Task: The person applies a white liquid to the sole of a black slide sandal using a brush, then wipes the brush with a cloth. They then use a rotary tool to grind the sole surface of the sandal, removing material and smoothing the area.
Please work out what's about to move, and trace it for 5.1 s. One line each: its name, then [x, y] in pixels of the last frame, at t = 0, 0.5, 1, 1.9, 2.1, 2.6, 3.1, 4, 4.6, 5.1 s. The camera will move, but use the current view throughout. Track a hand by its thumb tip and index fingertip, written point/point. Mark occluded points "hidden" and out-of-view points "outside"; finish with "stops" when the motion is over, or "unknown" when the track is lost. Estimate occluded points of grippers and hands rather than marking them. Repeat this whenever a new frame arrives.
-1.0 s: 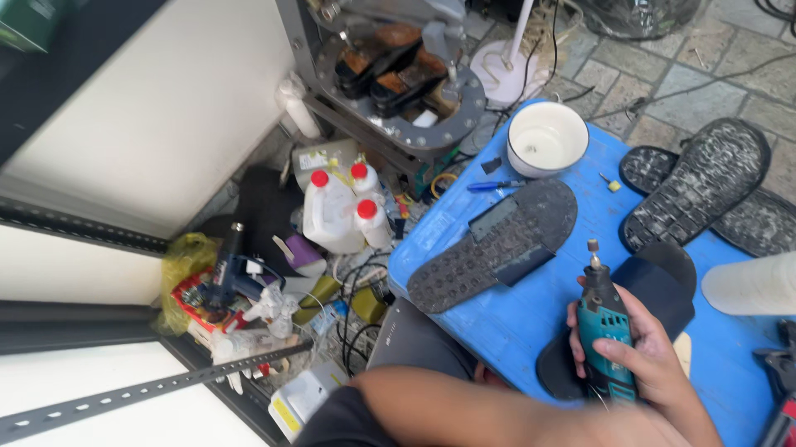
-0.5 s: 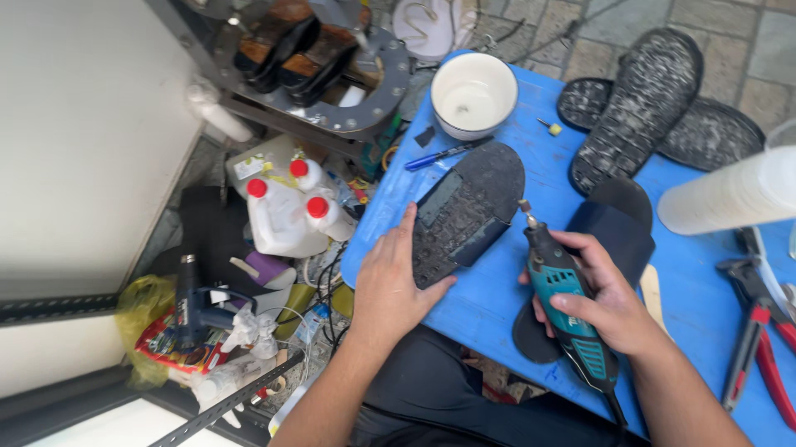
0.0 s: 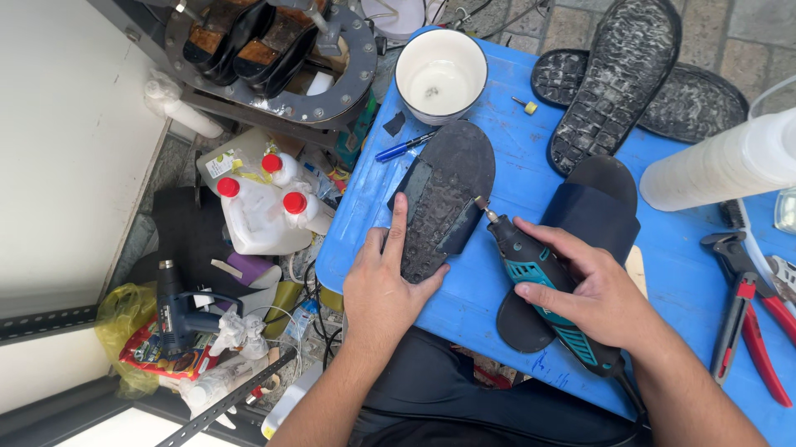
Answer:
teal and black rotary tool: [547, 292] [543, 291] [542, 289] [541, 296] [544, 293] [542, 297] [537, 298] [528, 305] [523, 308] [520, 305]
left hand: [445, 273]/[396, 192] [449, 272]/[399, 190] [447, 272]/[397, 187] [434, 267]/[401, 178] [432, 266]/[402, 178] [433, 266]/[401, 177] [433, 266]/[401, 176] [435, 262]/[399, 174] stops
right hand: [519, 291]/[513, 225] [515, 290]/[509, 227] [512, 289]/[506, 226] [509, 293]/[503, 231] [510, 291]/[504, 229] [510, 293]/[503, 232] [504, 295]/[497, 232] [496, 304]/[487, 238] [491, 303]/[482, 239] [488, 299]/[482, 233]

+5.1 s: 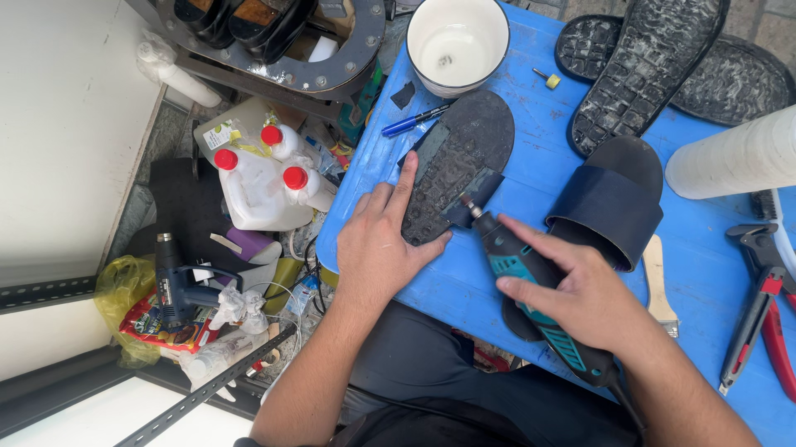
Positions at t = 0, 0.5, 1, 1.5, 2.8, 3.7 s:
right hand: [502, 287]/[498, 216] [501, 286]/[498, 216] [496, 290]/[489, 219] [493, 293]/[486, 221] [490, 304]/[478, 227] [510, 281]/[506, 215]

